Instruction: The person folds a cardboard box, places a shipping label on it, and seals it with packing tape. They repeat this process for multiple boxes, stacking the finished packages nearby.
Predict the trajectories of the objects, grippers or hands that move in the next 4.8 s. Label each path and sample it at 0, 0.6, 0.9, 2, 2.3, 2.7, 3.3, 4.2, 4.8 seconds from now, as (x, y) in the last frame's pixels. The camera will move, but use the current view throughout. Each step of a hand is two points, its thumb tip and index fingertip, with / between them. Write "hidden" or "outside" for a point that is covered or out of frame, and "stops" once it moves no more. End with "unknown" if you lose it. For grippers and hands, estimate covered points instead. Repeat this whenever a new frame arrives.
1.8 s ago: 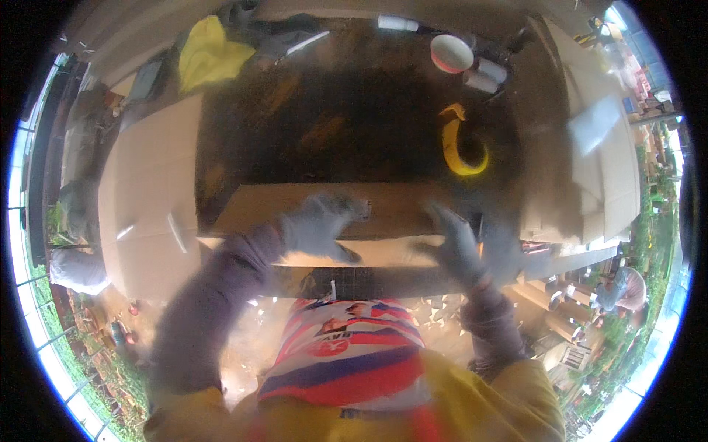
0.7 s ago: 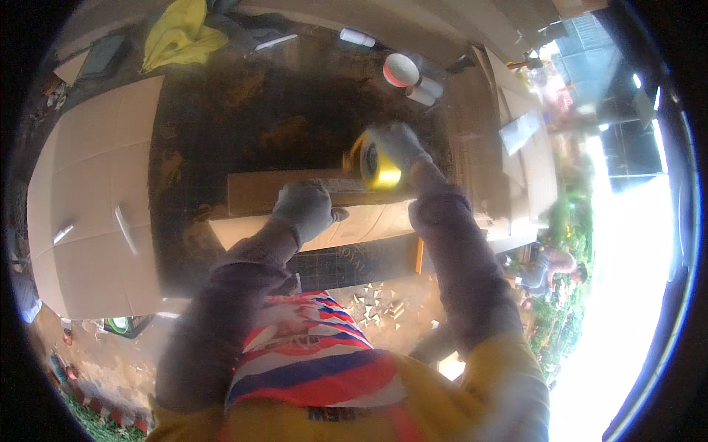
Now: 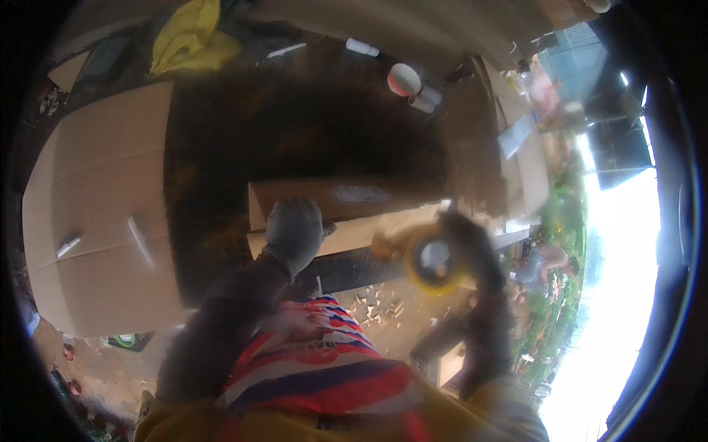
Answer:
long cardboard box: (343, 214) (339, 214) (343, 218) (331, 210) (322, 189) (320, 185) (320, 188) (332, 213) (310, 135)
yellow tape dispenser: (426, 257) (414, 284) (353, 269) (402, 310) (462, 287) (491, 272) (462, 186) (418, 252) (368, 236)
orange utility knife: (426, 247) (426, 247) (426, 247) (426, 247) (426, 247) (435, 235) (446, 219) (462, 195) (462, 195)
left hand: (335, 223)/(310, 212) (335, 221)/(314, 217) (335, 218)/(329, 209) (378, 214)/(371, 194) (365, 206)/(368, 188) (432, 230)/(421, 217) (385, 193)/(387, 168) (387, 214)/(400, 173) (372, 152)/(377, 109)
right hand: (429, 235)/(428, 211) (408, 230)/(404, 224) (340, 245)/(340, 232) (397, 294)/(397, 284) (466, 280)/(464, 273) (490, 271)/(492, 264) (473, 185)/(466, 173) (420, 237)/(414, 229) (375, 226)/(369, 213)

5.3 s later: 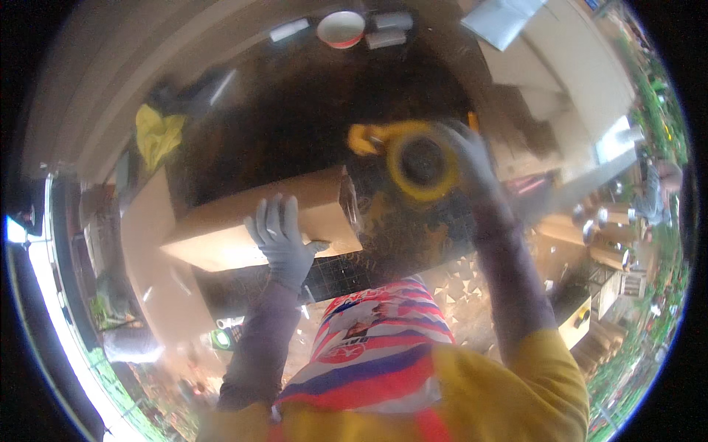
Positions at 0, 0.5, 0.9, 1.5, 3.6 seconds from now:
long cardboard box: (265, 221) (269, 221) (266, 221) (275, 210) (298, 242)
yellow tape dispenser: (415, 159) (442, 250) (389, 266) (461, 269) (405, 109)
left hand: (327, 236)/(292, 198) (328, 233)/(301, 208) (317, 229)/(297, 191) (340, 226)/(324, 191) (391, 252)/(398, 239)
right hand: (431, 146)/(428, 129) (423, 226)/(417, 210) (396, 247)/(386, 242) (472, 265)/(480, 248) (339, 170)/(337, 163)

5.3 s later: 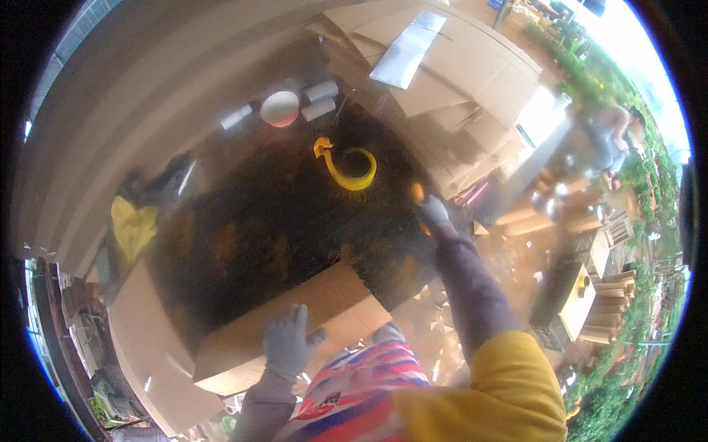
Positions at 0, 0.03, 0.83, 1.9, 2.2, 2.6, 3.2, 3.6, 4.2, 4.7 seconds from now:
long cardboard box: (293, 329) (293, 331) (297, 338) (291, 322) (269, 250) (284, 288) (286, 288) (282, 294) (296, 275) (287, 278)
orange utility knife: (419, 201) (420, 207) (497, 348) (475, 335) (414, 333) (394, 300) (381, 255) (426, 251) (422, 199) (422, 199)
left hand: (323, 331)/(299, 305) (326, 333)/(302, 307) (310, 297)/(293, 300) (310, 303)/(283, 296) (264, 257)/(258, 226) (275, 283)/(256, 269) (281, 296)/(263, 274) (353, 255)/(338, 227) (350, 248)/(336, 234) (340, 247)/(332, 246)
right hand: (414, 199)/(419, 198) (418, 210)/(419, 208) (478, 341)/(479, 343) (466, 345)/(466, 343) (407, 331)/(411, 327) (387, 302)/(397, 304) (386, 265)/(396, 266) (424, 266)/(431, 261) (382, 211)/(377, 199) (339, 248)/(329, 224)

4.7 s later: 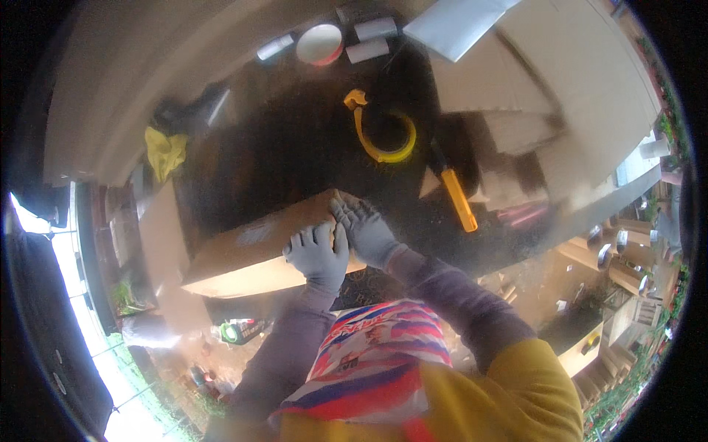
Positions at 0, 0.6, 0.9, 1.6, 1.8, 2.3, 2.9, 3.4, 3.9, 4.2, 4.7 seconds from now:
long cardboard box: (277, 245) (273, 245) (265, 251) (272, 253) (263, 244) (250, 227) (272, 283) (279, 279) (272, 282) (269, 290) (270, 253)
yellow tape dispenser: (383, 131) (364, 201) (307, 196) (392, 294) (324, 284) (398, 333) (394, 338) (295, 224) (361, 328) (385, 333) (373, 330)
left hand: (339, 229)/(329, 227) (340, 237)/(336, 230) (345, 240)/(338, 228) (344, 233)/(338, 234) (340, 199)/(331, 193) (271, 255)/(245, 232) (322, 290)/(334, 255) (338, 298)/(344, 285) (344, 300)/(342, 293) (345, 291)/(346, 286) (254, 268)/(220, 249)
right hand: (348, 221)/(343, 193) (402, 185)/(393, 170) (318, 178)/(305, 170) (395, 277)/(381, 269) (341, 259)/(337, 251) (419, 323)/(425, 306) (412, 337)/(424, 313) (299, 211)/(288, 195) (385, 312)/(375, 298) (374, 326)/(369, 311) (394, 320)/(394, 303)

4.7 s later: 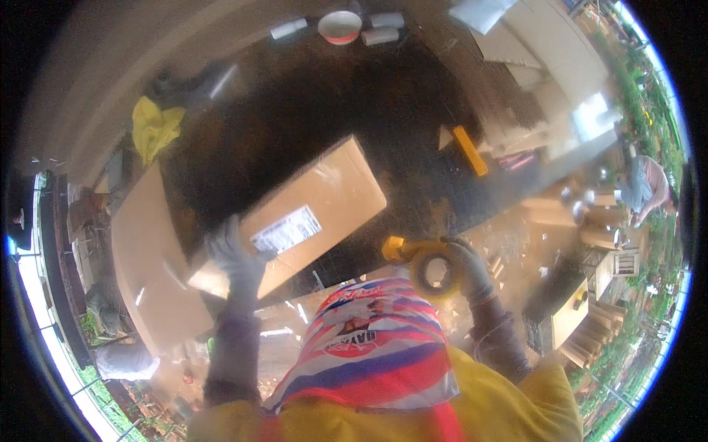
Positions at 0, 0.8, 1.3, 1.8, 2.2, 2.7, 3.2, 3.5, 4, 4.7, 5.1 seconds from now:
long cardboard box: (290, 221) (292, 232) (280, 251) (279, 237) (284, 233) (287, 223) (310, 218) (334, 222) (381, 322) (426, 382) (375, 401)
yellow tape dispenser: (429, 269) (465, 218) (327, 151) (388, 237) (403, 127) (398, 134) stops
left hand: (268, 245)/(234, 218) (310, 274)/(295, 262) (378, 182)/(361, 167) (379, 189)/(356, 160) (373, 187)/(333, 187) (352, 192)/(325, 177) (211, 259)/(206, 259) (259, 312)/(261, 313) (449, 394)/(443, 395) (491, 415)/(487, 413) outside
right hand: (439, 261)/(438, 243) (498, 206)/(490, 199) (325, 138)/(308, 134) (407, 229)/(394, 215) (405, 167)/(396, 150) (351, 230)/(345, 229) (382, 202)/(382, 176) (361, 229)/(340, 207) (398, 334)/(365, 335) (445, 427)/(420, 436) (362, 432)/(348, 428)

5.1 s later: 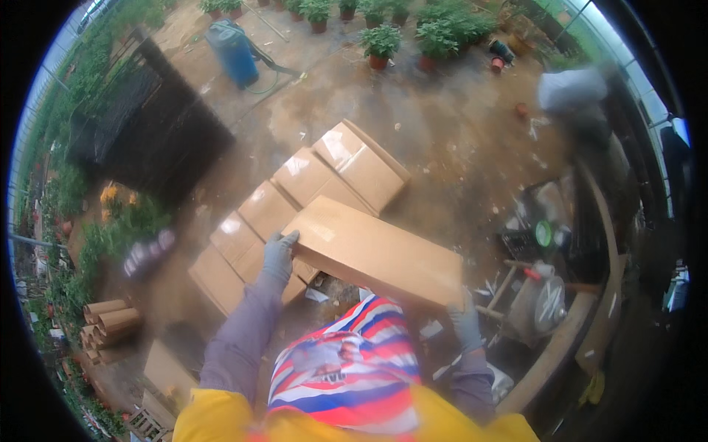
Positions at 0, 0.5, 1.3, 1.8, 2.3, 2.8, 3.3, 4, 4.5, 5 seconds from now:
long cardboard box: (374, 252) (352, 182) (343, 169) (343, 169) hidden hidden hidden hidden hidden hidden
large flat cardboard sheet: (603, 298) (603, 298) (603, 298) (603, 298) (603, 298) (595, 317) (581, 356) (538, 420) stops
left hand: (298, 241)/(292, 233) (326, 126)/(320, 126) (280, 281)/(280, 284) (421, 245)/(428, 244) (551, 316)/(552, 315) (565, 311)/(565, 309) (531, 354)/(531, 349) (467, 403)/(463, 401) outside outside
right hand: (447, 306)/(457, 289) (403, 206)/(413, 191) (403, 256)/(409, 257) (396, 384)/(390, 383) (359, 403)/(358, 398) (348, 352)/(343, 349) (373, 381)/(370, 381) (296, 429)/(295, 424) outside outside

